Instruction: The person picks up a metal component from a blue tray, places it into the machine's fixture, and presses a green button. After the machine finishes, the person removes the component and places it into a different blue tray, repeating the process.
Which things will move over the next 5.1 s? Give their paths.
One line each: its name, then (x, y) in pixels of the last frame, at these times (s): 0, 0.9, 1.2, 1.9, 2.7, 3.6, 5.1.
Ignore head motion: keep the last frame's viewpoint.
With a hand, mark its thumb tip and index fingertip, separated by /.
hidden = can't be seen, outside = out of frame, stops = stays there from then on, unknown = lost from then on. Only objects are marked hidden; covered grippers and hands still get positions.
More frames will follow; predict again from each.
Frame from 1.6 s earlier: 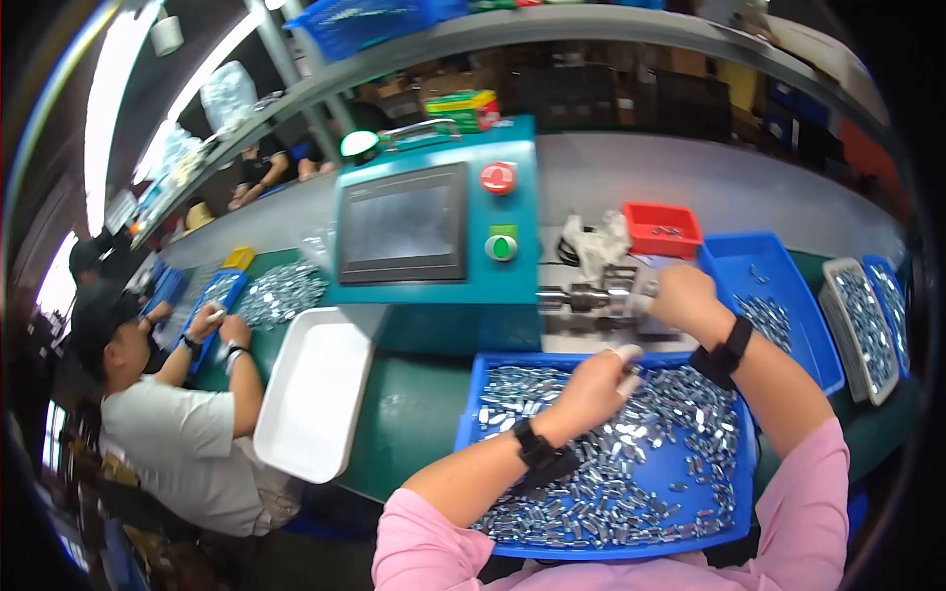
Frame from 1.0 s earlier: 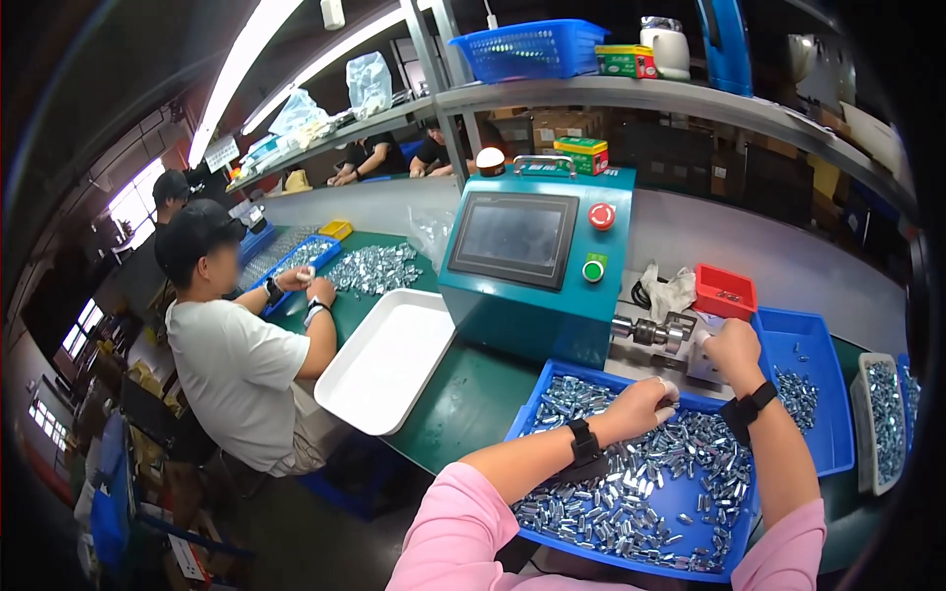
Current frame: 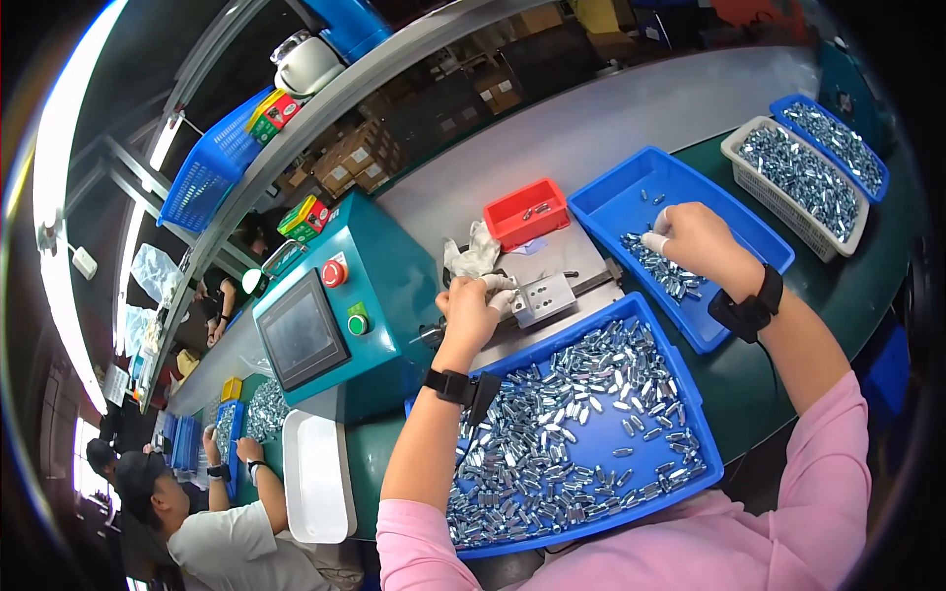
thin black cable: hidden hidden hidden (794, 432) (794, 432) (733, 462) (493, 454)
small silver metal component: hidden (685, 257) (689, 251) (590, 83) outside outside hidden
left hand: (509, 301)/(508, 286) (499, 302)/(496, 294) (502, 300)/(498, 291) (496, 293)/(492, 290) (500, 296)/(497, 285) (714, 493)/(742, 436) (360, 470)/(363, 456)
right hand: (649, 242)/(669, 241) (657, 264)/(661, 260) (664, 252)/(668, 250) (607, 75)/(605, 104) outside outside/(518, 5) (743, 112)/(735, 104)

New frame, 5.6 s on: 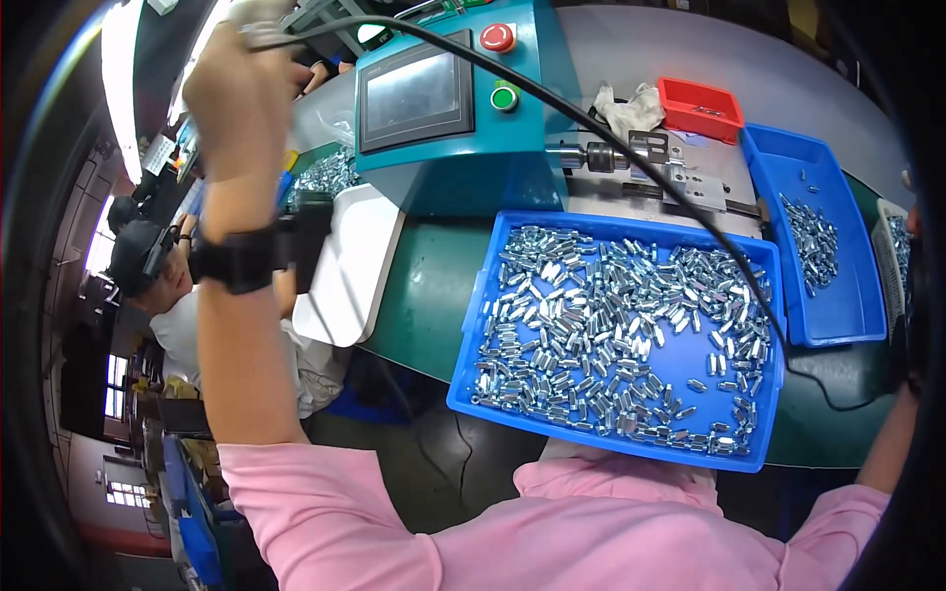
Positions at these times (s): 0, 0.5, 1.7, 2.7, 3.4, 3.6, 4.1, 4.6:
sliding metal fixture block: (696, 191) (696, 191) (677, 177) (676, 175) (680, 171) (696, 183) stops
thin black cable: (569, 111) (631, 364) (661, 345) stops
small silver metal component: hidden hidden hidden hidden (645, 210) (640, 206) (650, 202) (667, 160)
left hand: (297, 27)/(293, 38) (449, 259)/(433, 237) (622, 275)/(626, 261) (631, 267)/(623, 255) (642, 220)/(636, 204) (636, 213)/(634, 194) (646, 207)/(653, 189) (659, 163)/(656, 153)

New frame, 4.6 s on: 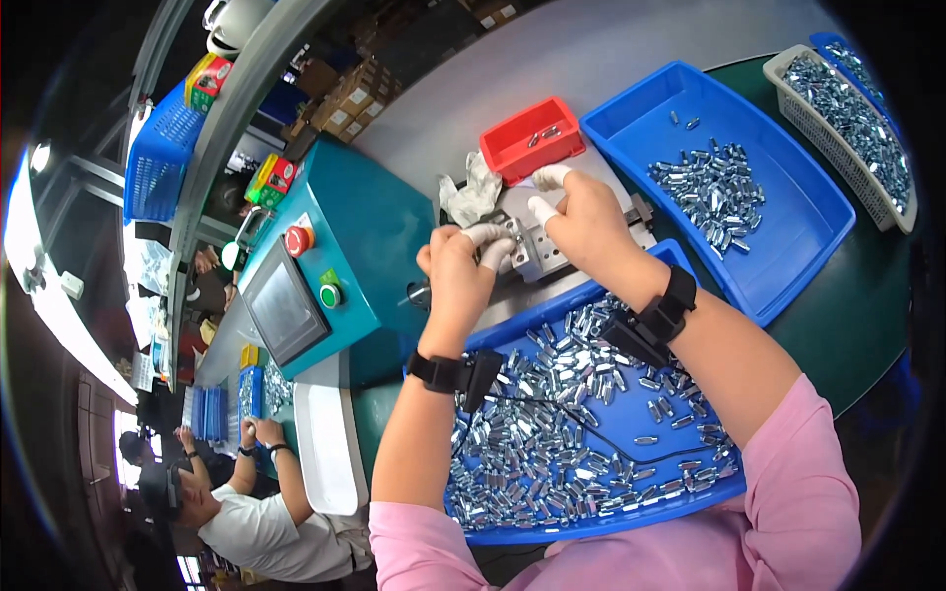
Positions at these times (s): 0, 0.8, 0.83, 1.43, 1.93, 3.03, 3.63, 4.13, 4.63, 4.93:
small silver metal component: hidden hidden hidden hidden (539, 329) (541, 317) (510, 244) (509, 233) hidden hidden
left hand: (507, 247)/(500, 238) (537, 351)/(535, 340) (537, 351)/(535, 339) (547, 346)/(544, 327) (544, 341)/(531, 331) (543, 333)/(541, 320) (506, 253)/(500, 241) (502, 245)/(499, 236) (550, 358)/(548, 340) (553, 356)/(552, 341)
right hand: (533, 203)/(540, 178) (518, 273)/(541, 290) (519, 272)/(542, 291) (519, 273)/(529, 289) (540, 247)/(543, 236) (557, 204)/(578, 182) (543, 226)/(553, 206) (525, 258)/(542, 256) (521, 292)/(522, 272) (529, 297)/(522, 276)

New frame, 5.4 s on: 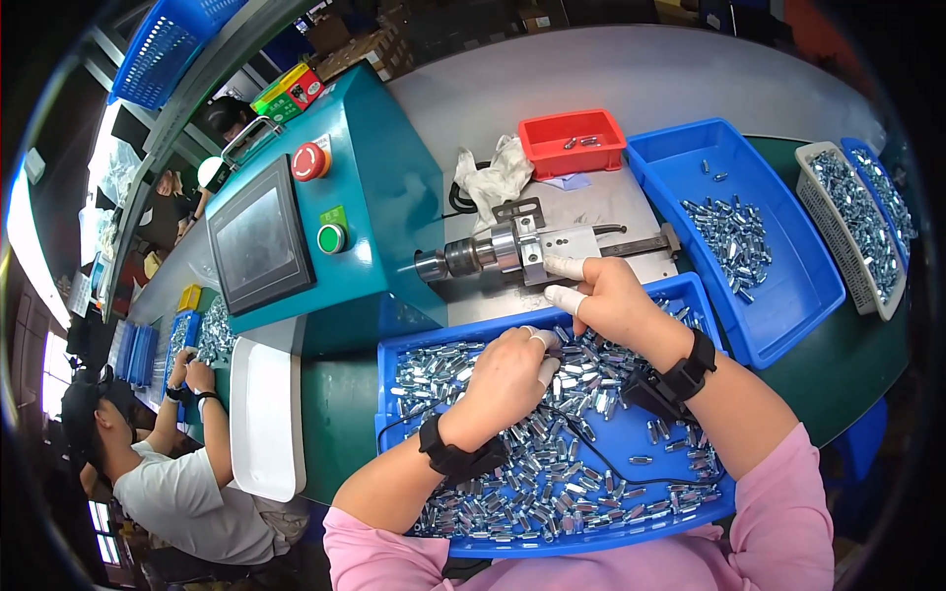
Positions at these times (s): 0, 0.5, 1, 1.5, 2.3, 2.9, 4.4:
sliding metal fixture block: (560, 250) (567, 250) (593, 242) (566, 251) (558, 253) (558, 249) (582, 245)
small silver metal component: (562, 335) (557, 342) (544, 326) (536, 319) hidden hidden hidden
small silver metal component: hidden hidden hidden hidden hidden (545, 350) (552, 313)
left hand: (554, 362)/(553, 348) (548, 351)/(551, 335) (537, 336)/(536, 321) (536, 324)/(536, 306) (544, 307)/(542, 292) (543, 361)/(541, 345) (561, 326)/(555, 300)
right hand: (551, 295)/(546, 270) (567, 246)/(584, 242) (645, 195)/(665, 192) (574, 218)/(591, 214) (556, 254)/(564, 263) (543, 278)/(539, 272) (642, 189)/(669, 189)

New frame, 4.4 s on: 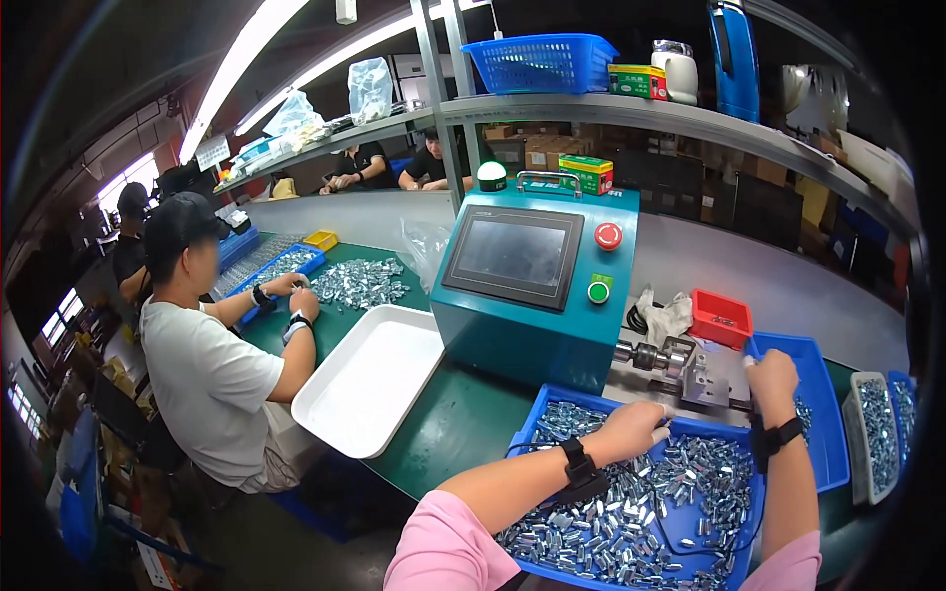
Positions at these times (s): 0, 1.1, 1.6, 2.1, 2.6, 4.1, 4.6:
small silver metal component: (667, 423) (683, 365) hidden hidden hidden hidden hidden
left hand: (669, 434)/(672, 415) (677, 367)/(682, 359) (653, 447)/(657, 436) (647, 448)/(649, 436) (660, 401)/(660, 389) (654, 401)/(650, 388) (649, 397)/(651, 385)
right hand: (752, 365)/(767, 373) (710, 363)/(711, 357) (687, 385)/(681, 393) (681, 393)/(674, 386) (681, 396)/(676, 385) (746, 379)/(749, 374) (790, 371)/(794, 369)

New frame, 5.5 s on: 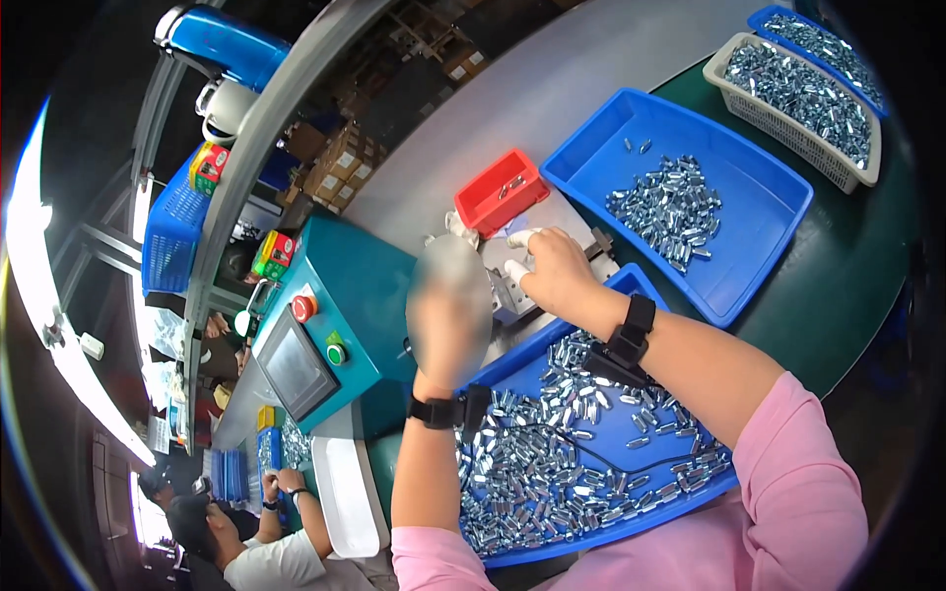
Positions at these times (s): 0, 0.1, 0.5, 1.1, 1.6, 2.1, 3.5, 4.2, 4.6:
small silver metal component: hidden hidden hidden (516, 368) (508, 361) (509, 356) (492, 285) hidden hidden
small silver metal component: hidden hidden hidden hidden hidden hidden hidden (545, 378) (519, 359)
left hand: (484, 295)/(479, 286) (485, 299)/(479, 288) (545, 394)/(541, 380) (519, 381)/(506, 365) (513, 372)/(497, 349) (516, 368)/(505, 352) (485, 293)/(481, 284) (547, 384)/(540, 373) (521, 370)/(514, 355)
right hand: (513, 264)/(517, 241) (508, 273)/(513, 257) (509, 309)/(524, 310) (515, 326)/(509, 319) (516, 320)/(514, 309) (492, 288)/(516, 270) (505, 296)/(526, 295) (514, 317)/(524, 323) (513, 315)/(518, 319)

